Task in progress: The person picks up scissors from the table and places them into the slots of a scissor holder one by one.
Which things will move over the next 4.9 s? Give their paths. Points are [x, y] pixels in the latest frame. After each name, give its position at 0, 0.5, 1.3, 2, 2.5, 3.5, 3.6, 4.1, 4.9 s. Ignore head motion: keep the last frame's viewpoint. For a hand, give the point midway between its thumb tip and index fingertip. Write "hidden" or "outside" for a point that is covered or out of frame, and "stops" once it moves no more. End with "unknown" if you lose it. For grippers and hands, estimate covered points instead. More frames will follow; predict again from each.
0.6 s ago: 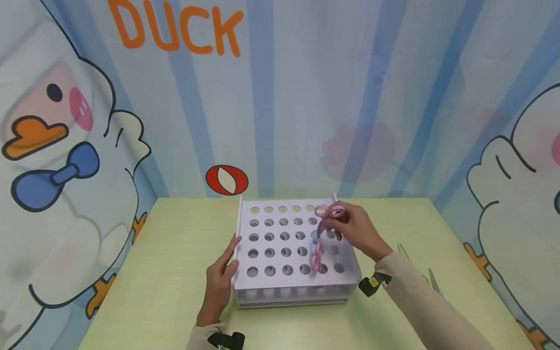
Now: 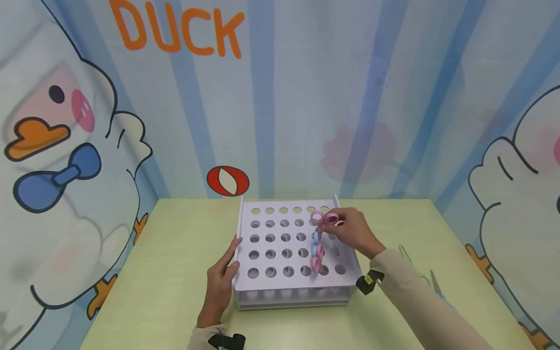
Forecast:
yellow scissors: hidden hidden [406, 291] [406, 291] [406, 291] [404, 290] [404, 291] [399, 297] [386, 283]
right hand: [318, 222] [324, 221] [375, 227] [395, 273] [396, 283] [393, 283] [392, 283] [389, 285] [378, 274]

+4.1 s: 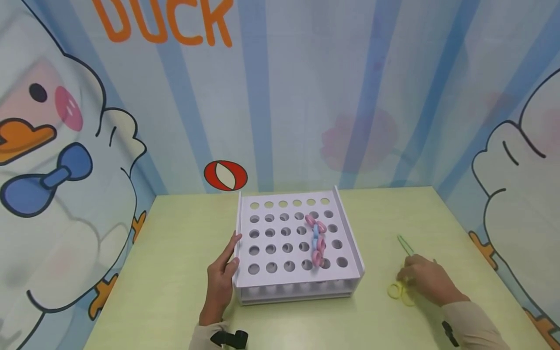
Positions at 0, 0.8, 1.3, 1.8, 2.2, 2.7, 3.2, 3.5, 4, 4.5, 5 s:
yellow scissors: [402, 287] [388, 274] [386, 269] [389, 261] [389, 253] [389, 237] [382, 225] [372, 220] [366, 212] [360, 209] [354, 210]
right hand: [392, 275] [381, 264] [381, 263] [385, 257] [385, 251] [383, 237] [378, 226] [369, 220] [364, 215] [358, 212] [347, 211]

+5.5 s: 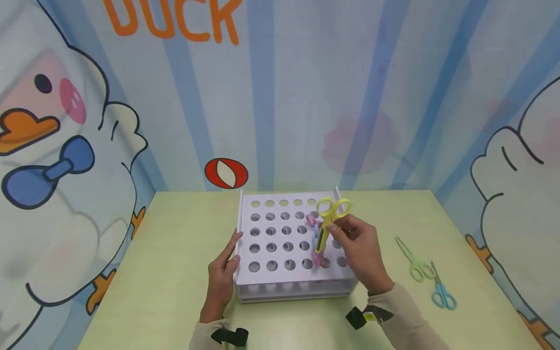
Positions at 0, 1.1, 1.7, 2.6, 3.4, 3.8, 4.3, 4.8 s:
yellow scissors: [329, 220] [292, 243] [286, 258] stops
right hand: [323, 220] [292, 241] [289, 240] [302, 235] [327, 224] [349, 218] [372, 218] [391, 222]

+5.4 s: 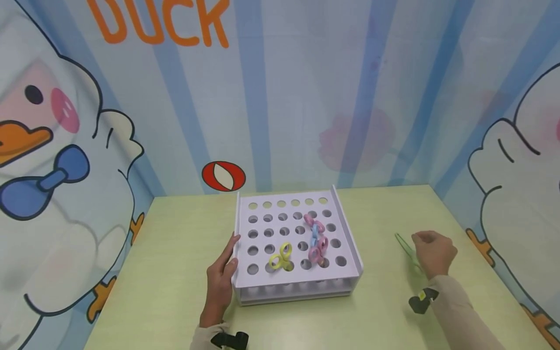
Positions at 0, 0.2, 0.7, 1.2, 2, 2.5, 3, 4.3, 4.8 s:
light green scissors: [410, 255] [410, 255] [410, 255] [410, 252] [411, 251] [414, 249] [413, 247] [391, 243] [387, 242]
right hand: [405, 231] [406, 235] [404, 243] [404, 248] [405, 248] [408, 248] [407, 246] [386, 235] [380, 233]

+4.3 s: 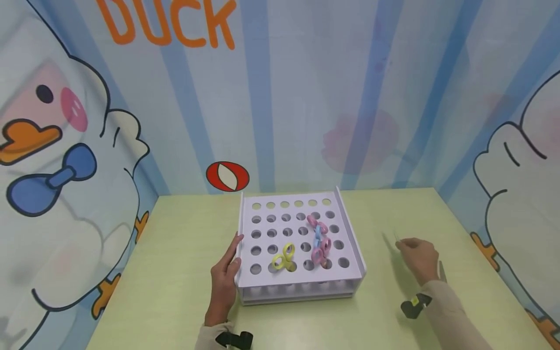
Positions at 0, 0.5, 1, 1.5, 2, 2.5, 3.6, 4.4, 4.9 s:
light green scissors: [395, 245] [391, 244] [388, 243] [382, 245] [383, 246] [387, 232] [385, 217] [357, 211] [326, 214]
right hand: [390, 237] [384, 235] [378, 235] [373, 234] [376, 241] [373, 231] [374, 218] [349, 213] [321, 216]

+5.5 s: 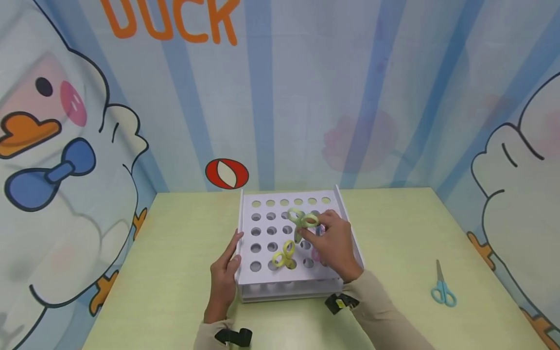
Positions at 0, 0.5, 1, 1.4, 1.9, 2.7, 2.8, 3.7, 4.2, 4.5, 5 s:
light green scissors: [301, 224] [293, 225] [295, 234] [289, 241] stops
right hand: [299, 224] [292, 225] [292, 230] [293, 225] [303, 220] [357, 211] [365, 212] [420, 232] [431, 252] [430, 259] [432, 271]

